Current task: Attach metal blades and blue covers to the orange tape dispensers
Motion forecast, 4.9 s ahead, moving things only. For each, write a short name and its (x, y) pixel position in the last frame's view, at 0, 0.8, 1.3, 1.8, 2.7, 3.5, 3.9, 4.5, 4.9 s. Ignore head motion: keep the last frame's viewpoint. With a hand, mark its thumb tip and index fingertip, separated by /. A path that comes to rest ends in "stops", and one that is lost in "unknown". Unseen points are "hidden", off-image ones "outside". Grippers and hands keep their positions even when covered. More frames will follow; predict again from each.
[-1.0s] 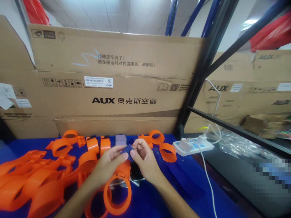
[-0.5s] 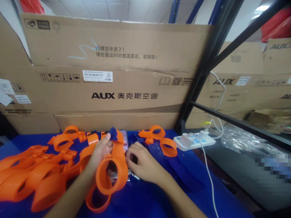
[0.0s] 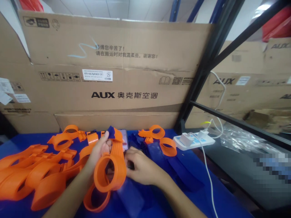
orange tape dispenser: (112, 165) (112, 172) (112, 165) (117, 159) (127, 153) (118, 138) (116, 138) (125, 135) (122, 140)
small blue cover: (111, 133) (118, 138) (115, 135) (115, 134) (116, 135) (120, 145) (120, 144) (121, 134) (138, 126)
long blue cover: (131, 195) (134, 155) (135, 141) (131, 143) (131, 137) (130, 146) (129, 146) (136, 137) (135, 136)
left hand: (111, 130)/(119, 137) (116, 136)/(123, 136) (115, 133)/(122, 133) (114, 133)/(115, 130) (117, 136)/(114, 131) (120, 144)/(113, 129) (119, 142)/(111, 131) (124, 148)/(117, 125) (128, 152)/(122, 130)

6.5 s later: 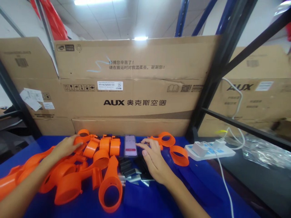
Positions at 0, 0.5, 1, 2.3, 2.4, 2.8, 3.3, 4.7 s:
orange tape dispenser: (82, 137) (87, 126) (140, 152) (119, 156) (120, 157) (122, 160) (127, 162) (136, 167)
metal blade: hidden hidden hidden hidden hidden (135, 178) (144, 144) (139, 140)
right hand: (143, 151)/(135, 144) (144, 150)/(136, 145) (154, 139)/(151, 133) (140, 175)/(139, 177) (140, 176)/(139, 177) (140, 173)/(137, 172) (147, 144)/(147, 139) (149, 142)/(148, 139)

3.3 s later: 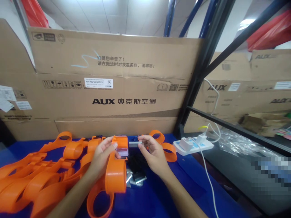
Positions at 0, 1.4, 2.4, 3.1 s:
orange tape dispenser: (117, 167) (124, 172) (119, 169) (122, 171)
metal blade: (135, 144) (130, 140) (121, 138) (124, 139)
left hand: (118, 142)/(119, 137) (123, 148)/(120, 140) (119, 144)/(116, 136) (122, 146)/(118, 137)
right hand: (139, 144)/(138, 139) (140, 142)/(139, 138) (138, 153)/(137, 153) (139, 152)/(140, 150)

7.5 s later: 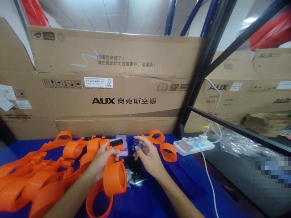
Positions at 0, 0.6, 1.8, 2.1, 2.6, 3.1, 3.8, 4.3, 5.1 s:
orange tape dispenser: (115, 171) (116, 176) (118, 178) (119, 179) (119, 178) (119, 177) (119, 178) (120, 177) (124, 189)
small blue cover: (137, 144) (133, 155) (139, 148) (134, 148) (130, 146) (127, 146) (127, 148) (126, 146) (130, 154)
left hand: (120, 148)/(115, 144) (124, 151)/(123, 145) (125, 149)/(124, 141) (126, 151)/(124, 143) (125, 150)/(123, 145) (123, 147)/(121, 144) (124, 149)/(122, 142) (123, 149)/(122, 143) (131, 158)/(128, 166)
right hand: (135, 145)/(135, 136) (130, 157)/(123, 144) (135, 145)/(134, 143) (137, 145)/(133, 145) (129, 151)/(132, 146) (130, 152)/(128, 149) (130, 153)/(129, 152) (131, 155)/(125, 148) (135, 151)/(128, 140)

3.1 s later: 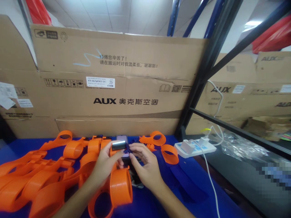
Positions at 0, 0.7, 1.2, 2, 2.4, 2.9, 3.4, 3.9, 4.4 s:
orange tape dispenser: (120, 179) (120, 179) (121, 179) (125, 191) (127, 182) (129, 177) (109, 158) (111, 161) (112, 162)
small blue cover: (128, 147) (128, 150) (127, 147) (132, 156) (128, 152) (128, 151) (93, 136) (96, 137) (98, 137)
left hand: (125, 148)/(123, 145) (125, 150)/(124, 143) (125, 150)/(124, 144) (132, 159)/(129, 167) (131, 157)/(131, 151) (130, 154)/(131, 148) (95, 135)/(107, 135) (98, 135)/(108, 135) (100, 136)/(111, 135)
right hand: (131, 154)/(130, 150) (131, 154)/(131, 154) (132, 157)/(126, 149) (137, 152)/(130, 141) (134, 151)/(136, 144) (132, 153)/(134, 141) (132, 151)/(130, 153) (145, 149)/(146, 142) (161, 147)/(159, 141)

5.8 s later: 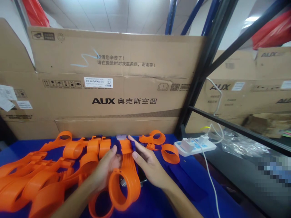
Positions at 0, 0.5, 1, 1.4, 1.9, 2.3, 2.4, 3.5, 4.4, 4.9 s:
orange tape dispenser: (125, 178) (127, 164) (130, 161) (129, 158) (124, 148) (122, 148) (122, 148) (134, 165) (103, 149) hidden
black plastic clip: hidden hidden hidden hidden hidden hidden hidden (125, 137) (111, 120) hidden
small blue cover: (116, 147) (119, 145) (121, 146) (120, 147) (126, 155) (125, 154) (125, 153) (134, 137) (119, 122) hidden
long blue cover: (137, 156) (136, 147) (136, 149) (135, 149) (134, 157) (134, 157) (133, 156) (134, 148) (118, 141) hidden
left hand: (119, 144)/(131, 142) (121, 145)/(123, 138) (123, 147)/(124, 139) (123, 149)/(123, 136) (124, 154)/(119, 137) (124, 153)/(118, 141) (124, 153)/(118, 141) (126, 153)/(126, 139) (103, 157)/(104, 139) unknown
right hand: (133, 152)/(128, 137) (134, 151)/(135, 136) (132, 153)/(132, 138) (131, 155)/(131, 137) (129, 160)/(129, 144) (128, 162)/(128, 145) (128, 162)/(128, 144) (140, 142)/(129, 146) (144, 144)/(128, 141) (154, 137)/(137, 137)

